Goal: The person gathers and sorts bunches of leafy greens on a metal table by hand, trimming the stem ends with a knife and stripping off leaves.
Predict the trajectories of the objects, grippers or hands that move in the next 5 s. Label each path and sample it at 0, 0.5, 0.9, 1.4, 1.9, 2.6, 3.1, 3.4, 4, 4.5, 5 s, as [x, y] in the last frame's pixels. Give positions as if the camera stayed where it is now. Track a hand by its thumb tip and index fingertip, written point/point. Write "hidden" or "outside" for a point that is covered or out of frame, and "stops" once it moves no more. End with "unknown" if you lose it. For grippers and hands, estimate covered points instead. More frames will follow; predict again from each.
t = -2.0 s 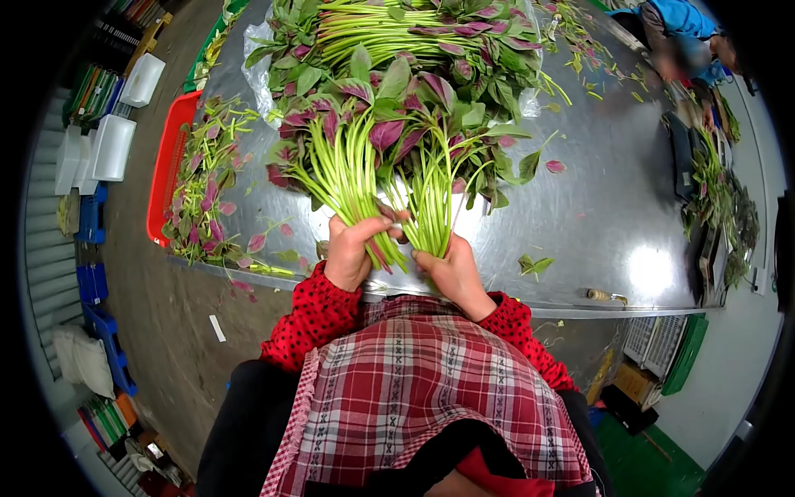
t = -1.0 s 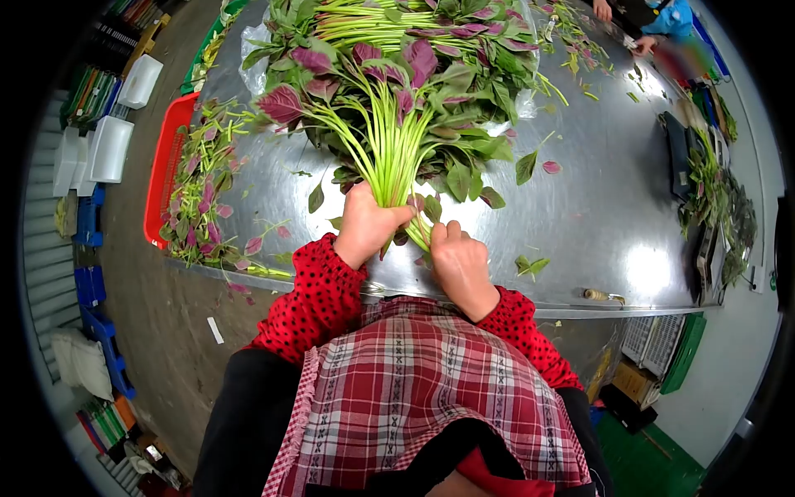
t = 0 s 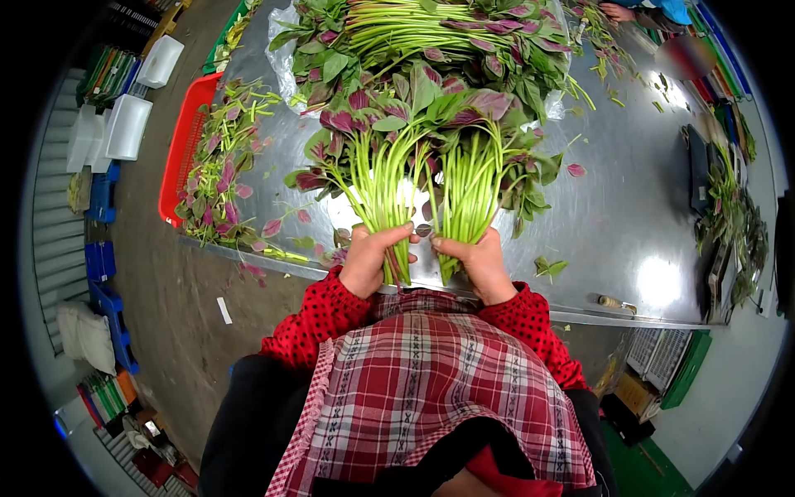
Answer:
bunch of green and purple amaranth: [376, 168] [368, 161] [378, 151] [366, 160] [359, 153] [381, 178] [375, 188] [377, 186] [386, 177] [382, 181] [377, 180]
bunch of green and purple amaranth: [476, 174] [463, 178] [467, 174] [465, 183] [452, 173] [487, 172] [496, 187] [463, 193] [472, 151] [484, 169] [480, 177]
left hand: [406, 227]/[410, 218] [407, 204]/[409, 203] [422, 208]/[419, 208] [410, 209]/[408, 207] [404, 206]/[398, 197] [403, 252]/[405, 238] [405, 245]/[408, 236] [411, 240]/[413, 233] [419, 249]/[424, 239] [421, 250]/[417, 244] [422, 232]/[425, 224]
right hand: [438, 242]/[439, 224] [434, 255]/[431, 242] [430, 255]/[432, 236] [430, 251]/[431, 236] [423, 252]/[432, 228] [453, 233]/[455, 225] [447, 234]/[449, 216] [420, 251]/[419, 237] [425, 214]/[427, 204] [436, 234]/[440, 226] [434, 243]/[433, 228]

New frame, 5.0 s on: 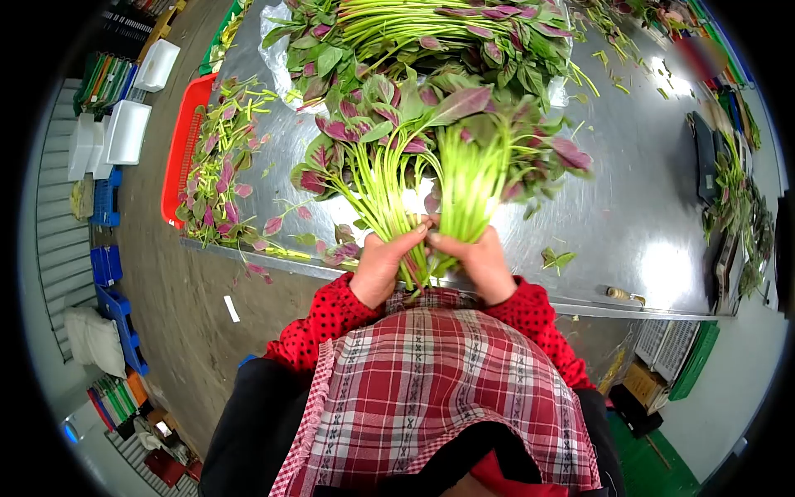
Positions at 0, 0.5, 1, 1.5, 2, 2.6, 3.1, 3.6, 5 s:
bunch of green and purple amaranth: [375, 174] [366, 190] [352, 195] [341, 183] [343, 137] [359, 178] [297, 74] [368, 175] hidden
bunch of green and purple amaranth: [482, 168] [444, 193] [434, 194] [433, 185] [433, 178] [460, 161] [542, 71] [463, 180] [405, 184]
left hand: [423, 226]/[426, 218] [391, 241]/[406, 241] [397, 244]/[403, 240] [383, 232]/[391, 233] [399, 191]/[387, 183] [373, 243]/[378, 242] [334, 149]/[342, 154] [429, 228]/[432, 237] [437, 222]/[446, 201]
right hand: [436, 238]/[435, 222] [412, 261]/[411, 242] [409, 270]/[403, 246] [416, 265]/[414, 244] [415, 266]/[417, 251] [447, 239]/[446, 229] [513, 163]/[507, 143] [448, 249]/[440, 229] [446, 245]/[451, 211]

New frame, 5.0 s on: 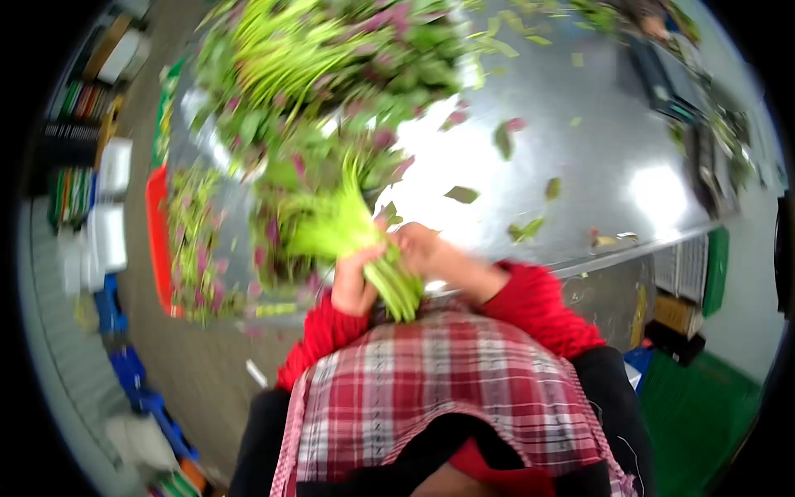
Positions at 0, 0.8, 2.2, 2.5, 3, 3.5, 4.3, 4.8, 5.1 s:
bunch of green and purple amaranth: [338, 221] [662, 12] [602, 65] stops
bunch of untrimmed amaranth: hidden hidden [337, 68] [337, 68] [337, 68] [340, 79] [363, 116] [375, 130] [326, 169]
left hand: [377, 245]/[383, 222] [491, 192]/[476, 154] [441, 167]/[442, 143] [225, 212]/[211, 198] [317, 78]/[300, 32] [314, 88]/[304, 56] [326, 118]/[333, 103] [336, 132]/[341, 119] [296, 141]/[302, 131]
right hand: [393, 263]/[392, 228] [637, 44]/[642, 45] [516, 189]/[522, 174] [476, 238]/[484, 217] [428, 174]/[433, 162] [333, 55]/[311, 33] [329, 82]/[319, 62] [349, 123]/[343, 114] [446, 102]/[441, 72]

